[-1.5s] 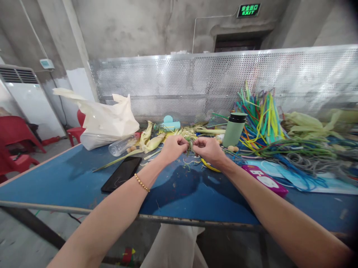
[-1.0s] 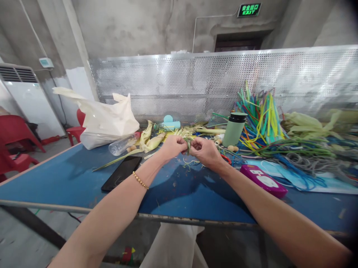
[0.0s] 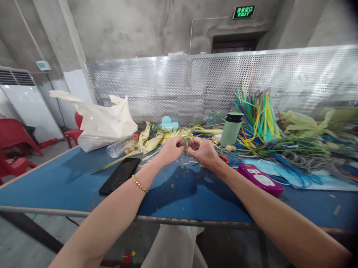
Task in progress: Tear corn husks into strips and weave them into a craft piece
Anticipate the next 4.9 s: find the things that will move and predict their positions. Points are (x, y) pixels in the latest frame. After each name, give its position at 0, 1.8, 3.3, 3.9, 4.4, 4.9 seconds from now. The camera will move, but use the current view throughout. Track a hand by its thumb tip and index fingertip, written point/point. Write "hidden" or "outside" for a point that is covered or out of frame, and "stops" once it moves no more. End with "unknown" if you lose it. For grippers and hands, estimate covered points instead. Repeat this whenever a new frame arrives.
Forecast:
right hand: (189, 149)/(190, 150) (188, 142)/(193, 150) (188, 152)/(189, 152) stops

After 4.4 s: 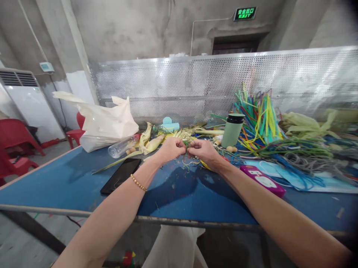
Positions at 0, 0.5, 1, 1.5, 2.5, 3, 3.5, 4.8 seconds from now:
left hand: (184, 152)/(184, 154) (184, 153)/(186, 154) (185, 153)/(185, 154) (183, 153)/(183, 155) (184, 154)/(180, 153) (182, 147)/(181, 147) (188, 150)/(182, 152) (187, 147)/(180, 151)

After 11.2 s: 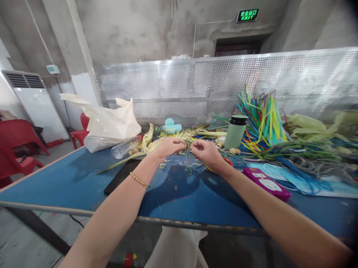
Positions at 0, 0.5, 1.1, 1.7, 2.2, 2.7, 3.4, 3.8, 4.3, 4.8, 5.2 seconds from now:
left hand: (186, 148)/(187, 150) (188, 151)/(183, 152) (187, 153)/(184, 154) (188, 154)/(186, 156) (186, 154)/(181, 155) (190, 151)/(187, 154) (178, 150)/(181, 150) (191, 145)/(187, 149) (190, 148)/(186, 151) (187, 150)/(182, 153) (189, 148)/(185, 152)

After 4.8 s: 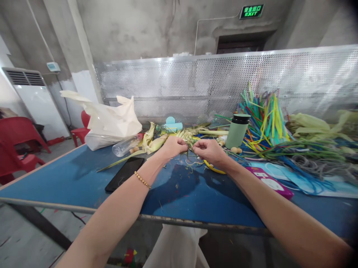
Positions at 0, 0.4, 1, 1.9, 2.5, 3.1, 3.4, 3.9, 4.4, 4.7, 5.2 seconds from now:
left hand: (188, 149)/(184, 152) (190, 147)/(187, 151) (191, 150)/(189, 150) (190, 151)/(188, 153) (189, 153)/(187, 155) (189, 154)/(187, 156) (189, 155)/(186, 156) (189, 156)/(184, 155) (189, 158)/(185, 156) (188, 155)/(184, 155) (187, 158)/(183, 157)
right hand: (194, 151)/(195, 153) (195, 146)/(193, 148) (193, 149)/(195, 152) (193, 150)/(194, 153) (195, 154)/(196, 155) (195, 154)/(195, 154) (195, 155)/(195, 156) (194, 157)/(196, 157) (193, 158)/(198, 159) (192, 156)/(194, 158) (193, 158)/(193, 160)

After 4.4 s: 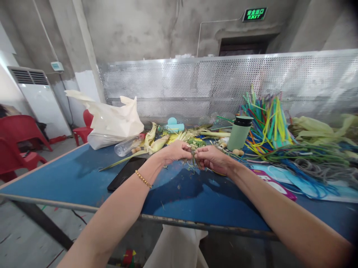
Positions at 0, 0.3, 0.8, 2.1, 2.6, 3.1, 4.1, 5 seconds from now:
small green woven corn husk piece: (194, 153) (191, 151) (191, 152) (193, 151) (194, 151) (193, 150) (191, 145) (193, 146)
left hand: (191, 159)/(186, 157) (190, 156)/(186, 155) (189, 158)/(185, 158) (191, 157)/(189, 158) (194, 153)/(189, 155) (195, 151)/(191, 151) (189, 141)/(186, 143) (193, 147)/(191, 148)
right hand: (195, 159)/(199, 160) (194, 157)/(196, 159) (194, 159)/(195, 161) (197, 156)/(199, 158) (196, 154)/(198, 157) (196, 155)/(199, 158) (200, 153)/(201, 158) (197, 144)/(200, 152)

